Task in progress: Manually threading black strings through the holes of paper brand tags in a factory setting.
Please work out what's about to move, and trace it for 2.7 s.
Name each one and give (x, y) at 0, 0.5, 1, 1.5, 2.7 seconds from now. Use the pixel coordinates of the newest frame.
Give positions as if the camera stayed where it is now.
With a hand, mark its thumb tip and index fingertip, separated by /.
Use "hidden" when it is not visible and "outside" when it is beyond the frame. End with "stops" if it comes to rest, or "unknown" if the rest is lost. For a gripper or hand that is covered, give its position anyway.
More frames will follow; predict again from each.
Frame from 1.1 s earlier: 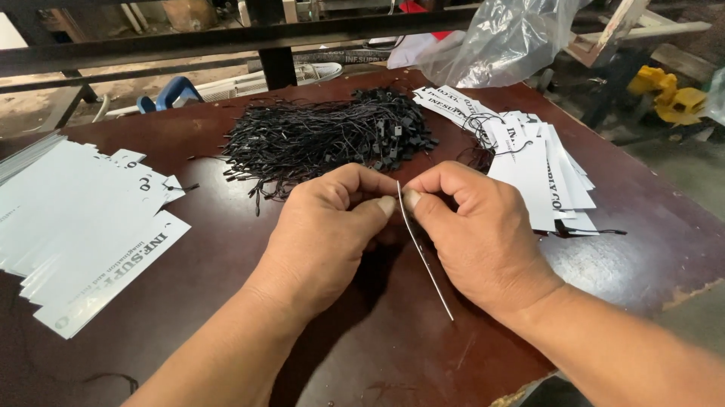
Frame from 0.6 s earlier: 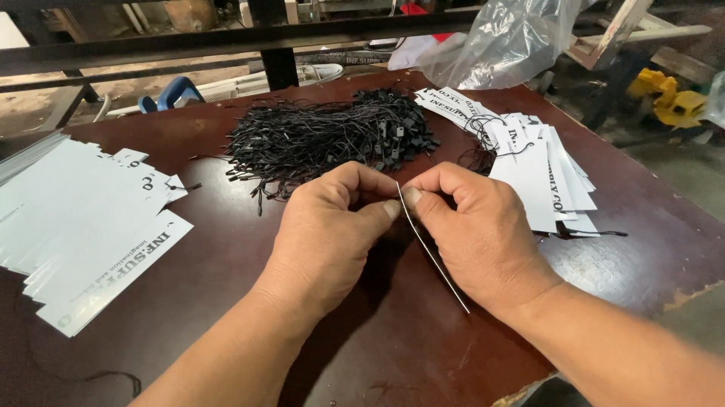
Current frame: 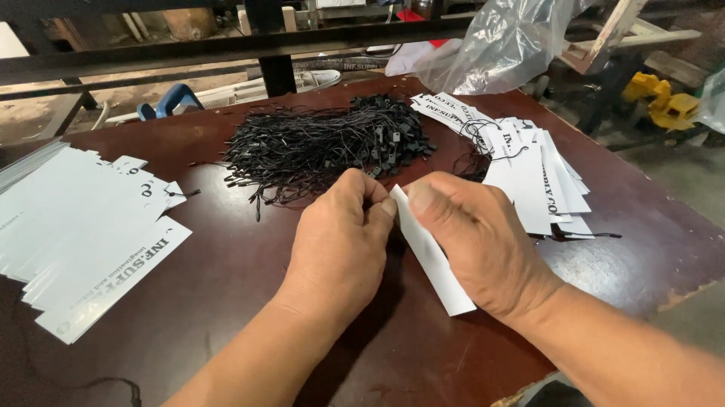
white paper brand tag: (433, 253) (442, 206) (449, 186) (443, 190) (530, 196)
thin black string: hidden (404, 161) (421, 192) (410, 191) (518, 251)
left hand: (386, 204)/(380, 216) (323, 171)/(308, 178) (256, 146)/(251, 167) (340, 191)/(318, 149) (353, 215)/(363, 227)
right hand: (415, 186)/(452, 228) (452, 172)/(443, 179) (456, 180)/(467, 136) (451, 187)/(461, 137) (541, 172)/(540, 152)

